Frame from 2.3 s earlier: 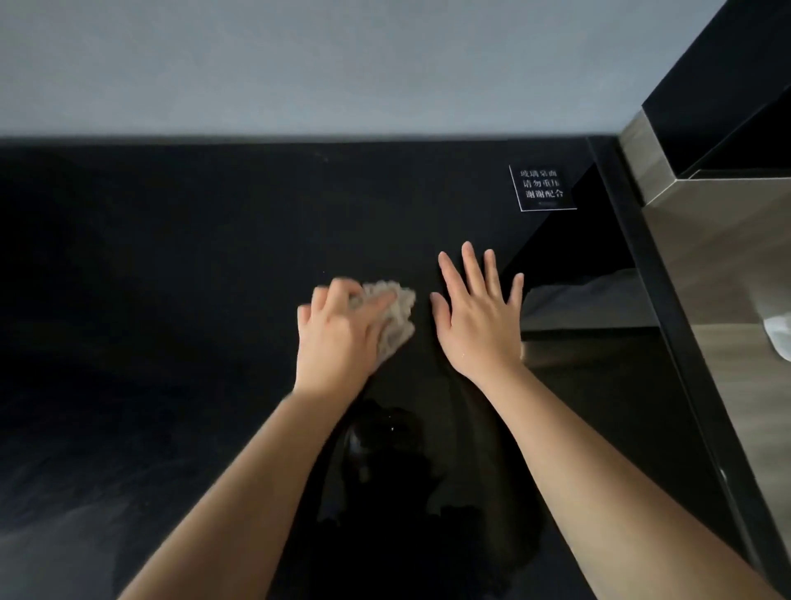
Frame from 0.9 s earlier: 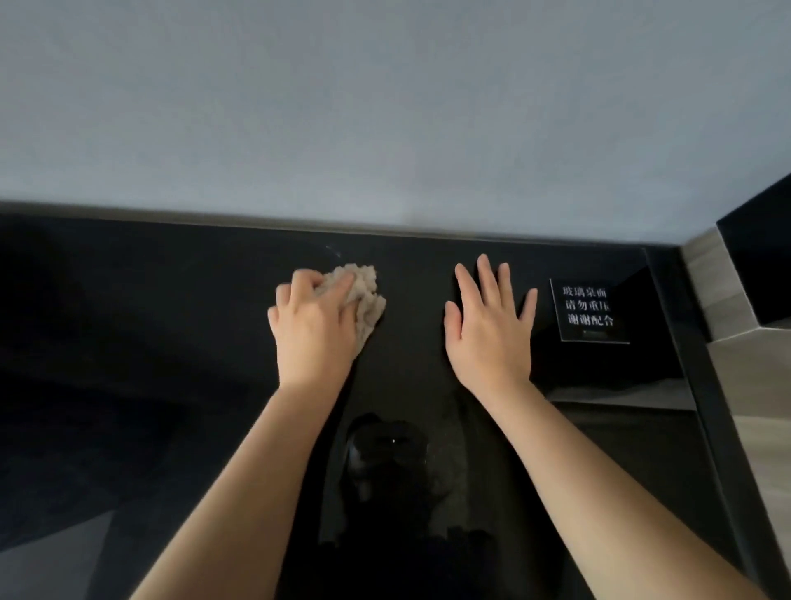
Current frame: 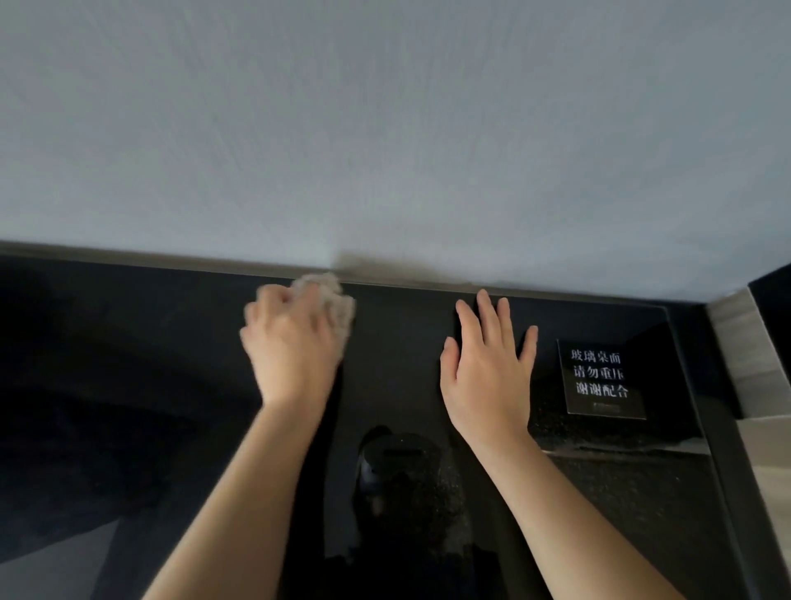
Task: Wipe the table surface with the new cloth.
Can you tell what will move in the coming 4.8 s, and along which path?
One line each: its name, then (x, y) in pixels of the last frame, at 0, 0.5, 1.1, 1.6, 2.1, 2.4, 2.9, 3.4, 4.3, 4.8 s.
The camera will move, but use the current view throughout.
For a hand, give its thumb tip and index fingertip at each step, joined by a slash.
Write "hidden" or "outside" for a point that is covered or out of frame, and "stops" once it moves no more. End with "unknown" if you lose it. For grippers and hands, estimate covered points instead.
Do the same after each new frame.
crumpled light gray cloth: (321, 312) (326, 337) (392, 341) (412, 327) (449, 329) (465, 336) (345, 313) (259, 292) (240, 347) (300, 369)
left hand: (316, 316)/(316, 307) (318, 338)/(320, 328) (388, 341)/(388, 342) (410, 326)/(411, 297) (240, 376)/(239, 318) (235, 370)/(239, 321) (147, 332)/(138, 292) (104, 339)/(112, 297) (103, 343)/(103, 297) (90, 427)/(102, 371)
right hand: (454, 338)/(464, 306) (455, 343)/(465, 310) (457, 344)/(465, 308) (492, 345)/(488, 304) (441, 340)/(463, 337) (442, 349)/(447, 321) (317, 317)/(318, 327) (235, 304)/(231, 268) (209, 359)/(212, 332) (269, 368)/(277, 344)

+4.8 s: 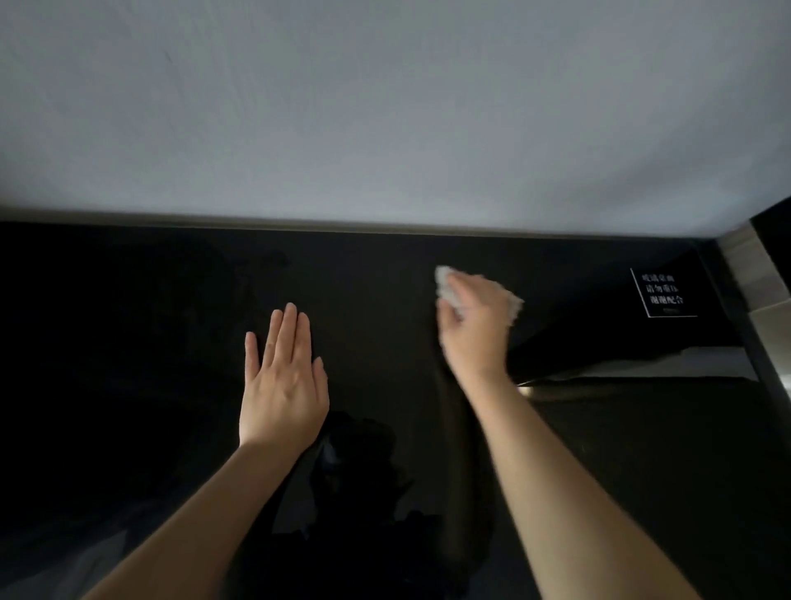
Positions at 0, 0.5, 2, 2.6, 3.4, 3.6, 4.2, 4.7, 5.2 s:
crumpled light gray cloth: (473, 298) (522, 320) (466, 387) (480, 460) (527, 523) outside outside outside outside
left hand: (315, 358)/(296, 318) (309, 359)/(297, 316) (339, 459)/(325, 407) (336, 458)/(324, 407) outside/(310, 548) outside/(310, 550) outside/(312, 549) outside outside
right hand: (447, 300)/(446, 282) (501, 319)/(498, 299) (433, 411)/(432, 367) (458, 475)/(440, 428) (497, 515)/(501, 471) outside/(387, 584) outside outside outside

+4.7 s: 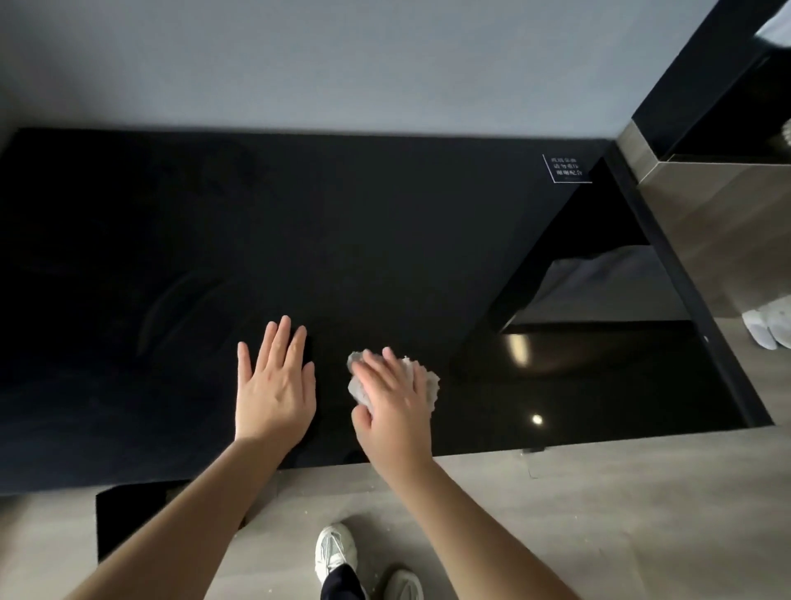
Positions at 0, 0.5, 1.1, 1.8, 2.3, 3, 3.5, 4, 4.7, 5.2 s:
crumpled light gray cloth: (392, 385) (505, 392) (456, 398) (390, 412) (360, 358) (333, 373) (337, 349) (346, 303) (352, 219) (351, 216)
left hand: (307, 361)/(296, 328) (307, 376)/(297, 341) (251, 379)/(242, 340) (246, 379)/(242, 342) (249, 380)/(244, 342) (257, 343)/(251, 310) (258, 338)/(250, 311) (277, 254)/(269, 222) (284, 242)/(277, 225) (283, 197)/(279, 170)
right hand: (370, 402)/(359, 361) (480, 392)/(487, 353) (430, 403)/(444, 365) (376, 428)/(362, 392) (352, 368)/(326, 336) (312, 397)/(299, 374) (326, 367)/(303, 352) (341, 315)/(314, 304) (333, 225)/(319, 211) (332, 223)/(321, 207)

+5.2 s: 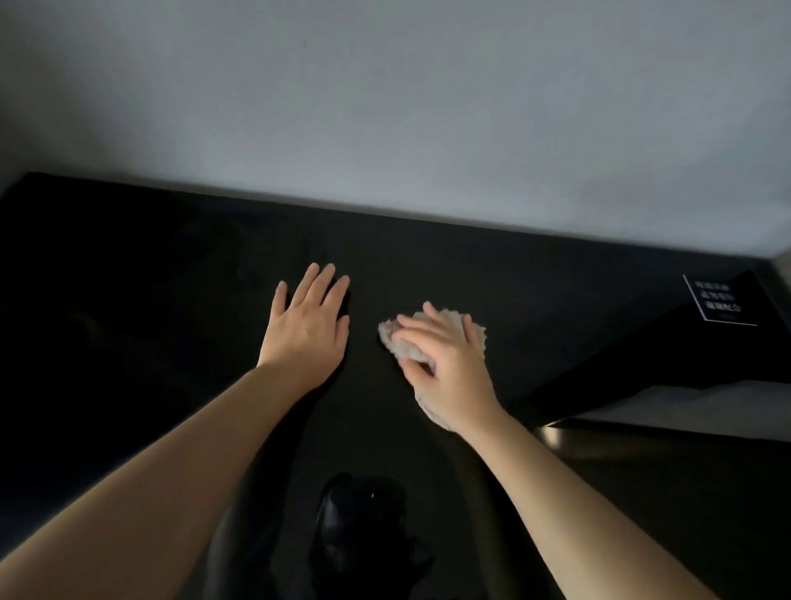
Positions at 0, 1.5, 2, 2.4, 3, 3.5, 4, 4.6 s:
crumpled light gray cloth: (434, 350) (400, 236) (390, 239) (384, 229) (379, 233) (369, 238) (369, 263) (355, 369)
left hand: (343, 310)/(341, 269) (332, 262)/(334, 237) (372, 239)/(375, 211) (389, 227)/(389, 219) (384, 233)/(382, 226) (381, 239)/(373, 229) (381, 261)/(373, 255) (369, 375)/(375, 353)
right hand: (405, 356)/(394, 332) (384, 229)/(372, 215) (432, 229)/(414, 220) (441, 232)/(424, 224) (435, 237)/(420, 229) (432, 238)/(420, 230) (426, 263)/(417, 240) (419, 339)/(436, 305)

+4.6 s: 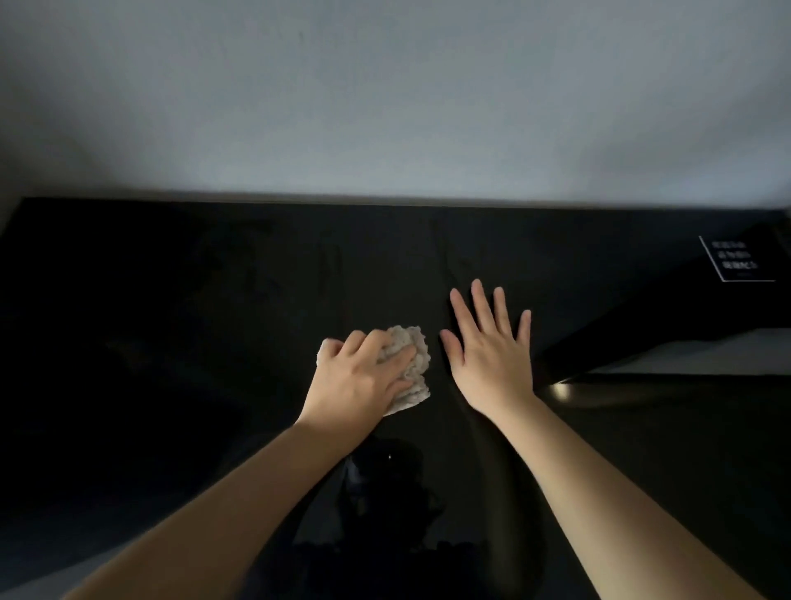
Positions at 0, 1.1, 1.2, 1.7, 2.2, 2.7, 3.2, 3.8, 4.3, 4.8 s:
crumpled light gray cloth: (389, 367) (396, 392) (401, 461) (409, 590) outside outside outside (352, 580) (335, 443) (327, 386)
left hand: (405, 373)/(405, 350) (412, 394)/(407, 377) (417, 472)/(423, 442) outside/(439, 571) outside outside outside (377, 592)/(363, 551) (355, 451)/(353, 420) (353, 387)/(345, 373)
right hand: (447, 331)/(459, 294) (454, 365)/(461, 326) (458, 387)/(462, 344) (471, 498)/(473, 441) (479, 575)/(479, 503) outside/(478, 552) (444, 597)/(449, 528) (427, 534)/(425, 481) (401, 422)/(414, 371) (401, 422)/(413, 375)

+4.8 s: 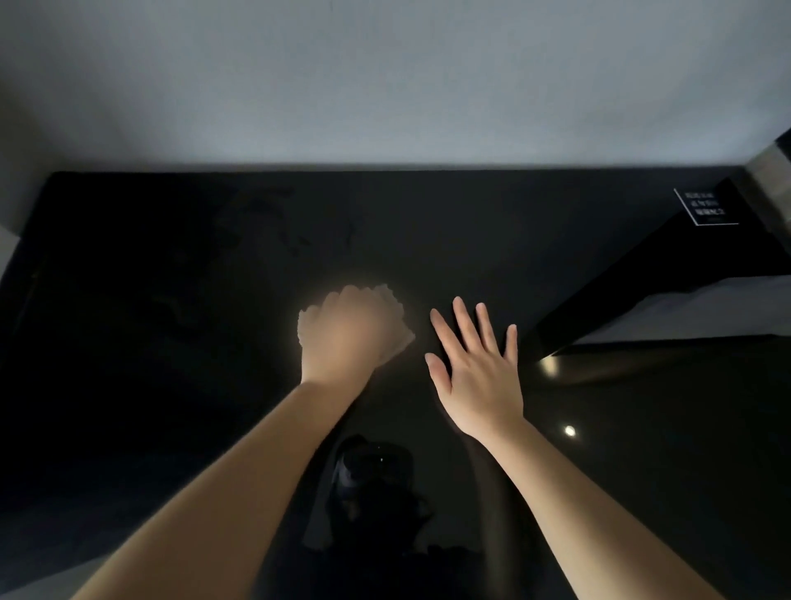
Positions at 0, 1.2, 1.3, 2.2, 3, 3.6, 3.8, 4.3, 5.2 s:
crumpled light gray cloth: (362, 325) (352, 224) (358, 233) (348, 201) (315, 186) (394, 181) (327, 209) (366, 252) (458, 327)
left hand: (387, 323)/(376, 315) (372, 216)/(360, 214) (377, 227)/(365, 225) (348, 190)/(321, 153) (216, 228)/(203, 203) (221, 233)/(206, 209) (222, 238)/(204, 207) (221, 242)/(210, 211) (289, 328)/(287, 292)
right hand: (432, 352)/(436, 315) (404, 237)/(412, 210) (404, 237)/(411, 211) (403, 228)/(411, 200) (289, 187)/(290, 170) (389, 196)/(375, 178) (321, 228)/(301, 212) (372, 273)/(340, 260) (462, 348)/(432, 332)

